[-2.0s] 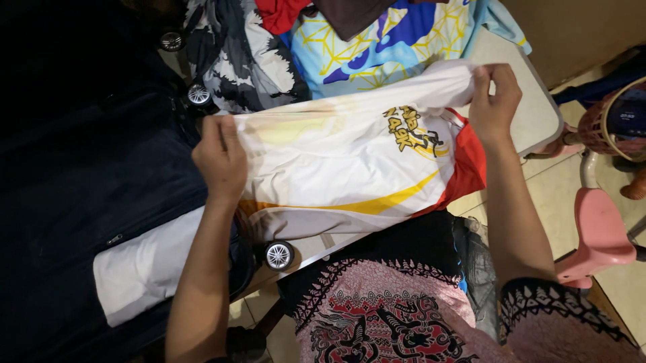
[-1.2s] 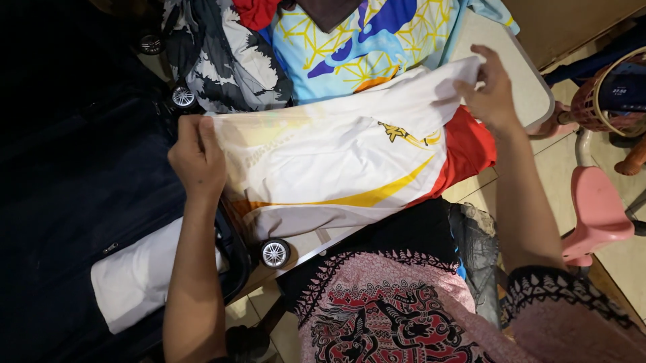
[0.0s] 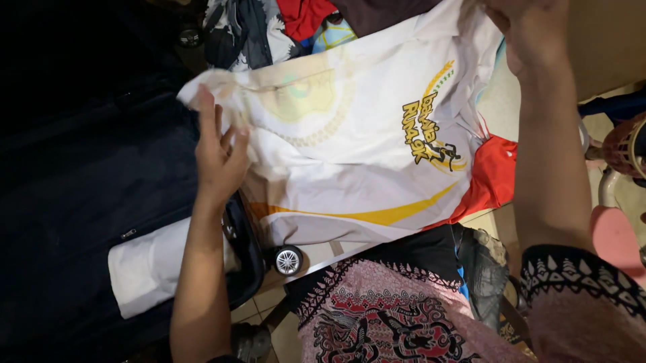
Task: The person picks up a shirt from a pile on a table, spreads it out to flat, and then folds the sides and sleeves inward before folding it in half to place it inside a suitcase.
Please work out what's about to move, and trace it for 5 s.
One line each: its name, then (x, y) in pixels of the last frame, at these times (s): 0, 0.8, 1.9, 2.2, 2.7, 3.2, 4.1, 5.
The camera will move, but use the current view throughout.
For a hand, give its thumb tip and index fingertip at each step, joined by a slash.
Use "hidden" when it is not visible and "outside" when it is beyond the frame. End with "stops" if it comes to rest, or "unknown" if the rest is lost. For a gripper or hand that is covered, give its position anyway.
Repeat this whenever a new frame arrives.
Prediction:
white running shirt with red sleeve and yellow stripe: (363, 136) (365, 133) (370, 120) (370, 120) (378, 121) (372, 131) (372, 136) (370, 125)
left hand: (241, 127)/(210, 94) (316, 231)/(313, 206) (329, 172)/(323, 168) (322, 172)/(313, 172) (295, 199)/(287, 198) (288, 221)/(291, 220) (291, 206)/(282, 198) (438, 163)/(442, 154)

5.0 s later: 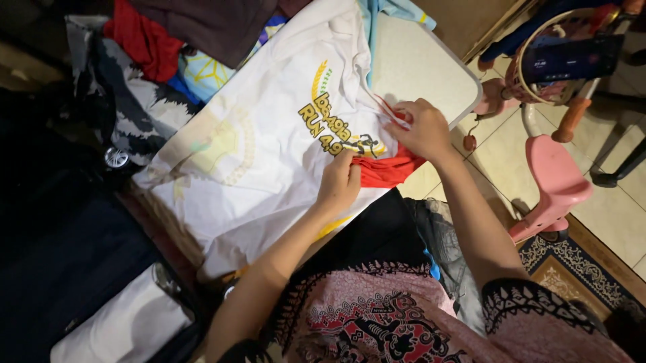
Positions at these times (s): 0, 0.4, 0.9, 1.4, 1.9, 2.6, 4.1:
white running shirt with red sleeve and yellow stripe: (283, 149) (281, 151) (281, 147) (281, 141) (282, 141) (281, 146) (283, 169)
left hand: (358, 163)/(359, 153) (392, 180)/(378, 177) (386, 173)/(384, 158) (389, 163)/(379, 165) (395, 169)/(384, 168) (405, 166)/(394, 165) (332, 149)/(321, 135)
right hand: (387, 125)/(396, 111) (401, 110)/(402, 107) (414, 97)/(425, 78) (434, 101)/(439, 95) (419, 165)/(416, 151) (418, 170)/(413, 156) (389, 128)/(394, 103)

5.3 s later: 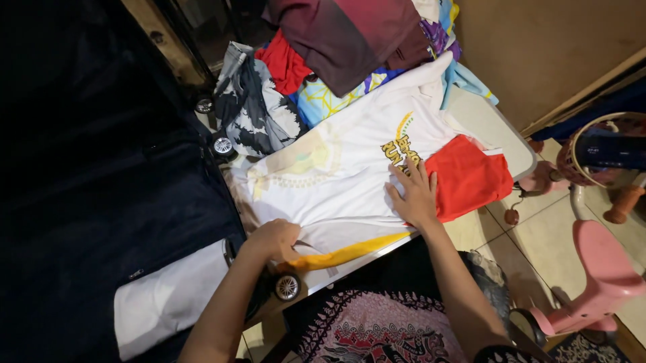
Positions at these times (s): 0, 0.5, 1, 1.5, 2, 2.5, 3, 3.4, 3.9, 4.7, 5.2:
left hand: (298, 257)/(293, 240) (298, 257)/(292, 245) (293, 244)/(307, 225) (277, 205)/(272, 196) (271, 207)/(263, 182) (264, 191)/(256, 172) (244, 182)/(245, 169) (257, 194)/(257, 165) (243, 175)/(242, 159) (253, 178)/(244, 156) (250, 185)/(253, 165)
right hand: (387, 187)/(391, 168) (392, 180)/(394, 164) (337, 211)/(331, 202) (305, 242)/(298, 229) (298, 248)/(297, 239) (300, 247)/(301, 241) (304, 242)/(303, 235) (304, 240)/(300, 235) (305, 239)/(297, 232) (316, 232)/(306, 221) (429, 100)/(435, 88)

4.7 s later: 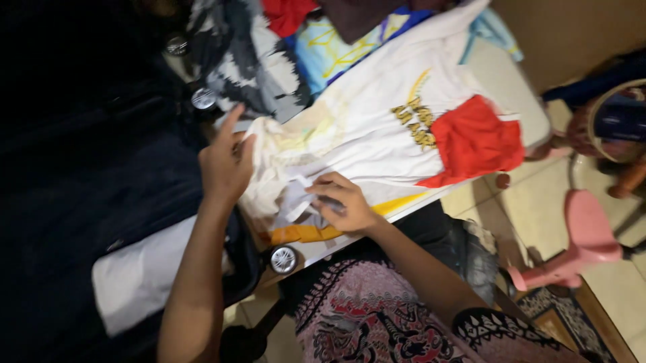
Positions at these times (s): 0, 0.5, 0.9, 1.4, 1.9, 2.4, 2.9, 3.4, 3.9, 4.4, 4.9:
white running shirt with red sleeve and yellow stripe: (368, 136) (378, 144) (381, 134) (386, 126) (383, 144) (381, 147) (372, 138) (367, 143) (363, 141) (369, 140) (374, 140)
left hand: (251, 138)/(240, 110) (247, 145)/(251, 122) (244, 145)/(249, 124) (248, 144)/(254, 123) (247, 145)/(253, 124) (245, 149)/(250, 147) (191, 132)/(194, 128) (204, 129)/(207, 118) (199, 122)/(198, 113) (255, 136)/(252, 128) (288, 158)/(281, 147)
right hand: (321, 202)/(311, 189) (460, 56)/(470, 40) outside outside (506, 68)/(518, 50) (465, 49)/(470, 25) (480, 16)/(482, 2) (416, 70)/(416, 53) (415, 46)/(414, 35) (308, 215)/(299, 192) (303, 196)/(303, 189)

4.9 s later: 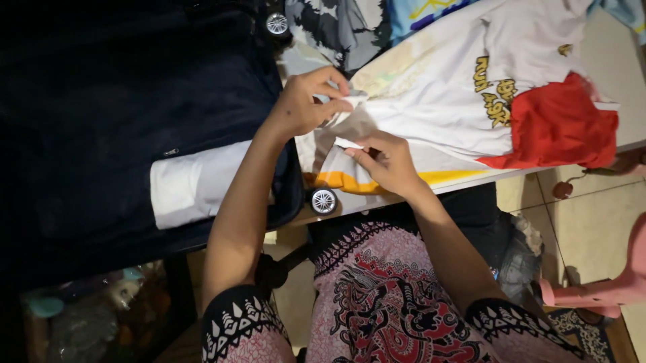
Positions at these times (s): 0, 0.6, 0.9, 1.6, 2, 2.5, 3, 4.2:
white running shirt with red sleeve and yellow stripe: (449, 109) (458, 106) (463, 105) (451, 105) (456, 102) (460, 108) (453, 128) (442, 107)
left hand: (349, 109)/(344, 95) (360, 140)/(367, 123) (344, 116)/(343, 109) (326, 101)/(328, 104) (320, 101)/(320, 99) (291, 72)/(298, 83) (291, 100)/(285, 93) (301, 75)/(309, 66)
right hand: (351, 153)/(352, 146) (371, 137)/(369, 127) (408, 139)/(408, 122) (595, 158)/(602, 166) (612, 148)/(615, 159) outside outside (527, 81)/(539, 56)

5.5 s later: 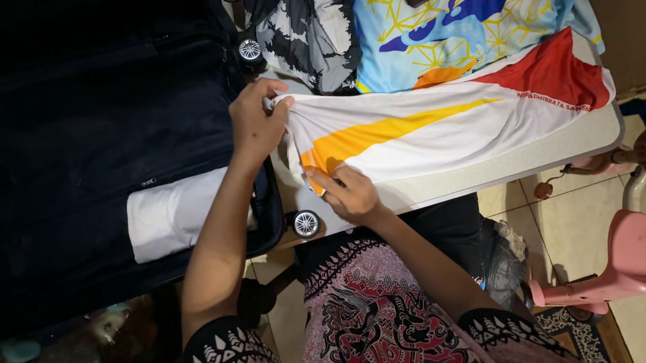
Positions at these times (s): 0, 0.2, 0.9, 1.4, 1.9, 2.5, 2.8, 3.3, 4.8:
white running shirt with red sleeve and yellow stripe: (434, 126) (430, 130) (431, 127) (436, 134) (439, 136) (423, 148) (423, 149) (440, 149) (443, 134)
left hand: (289, 99)/(283, 88) (292, 101)/(292, 89) (281, 102)/(282, 88) (276, 107)/(286, 92) (281, 114)/(289, 96) (267, 109)/(268, 69) (269, 102)/(270, 70) (289, 91)/(283, 78) (347, 110)/(343, 102)
right hand: (331, 188)/(313, 173) (333, 190)/(315, 174) (316, 187)/(310, 168) (337, 215)/(329, 197) (335, 224)/(341, 219) (332, 236)/(337, 234) (348, 231)/(355, 228) (393, 215)/(381, 210) (436, 159)/(457, 129)

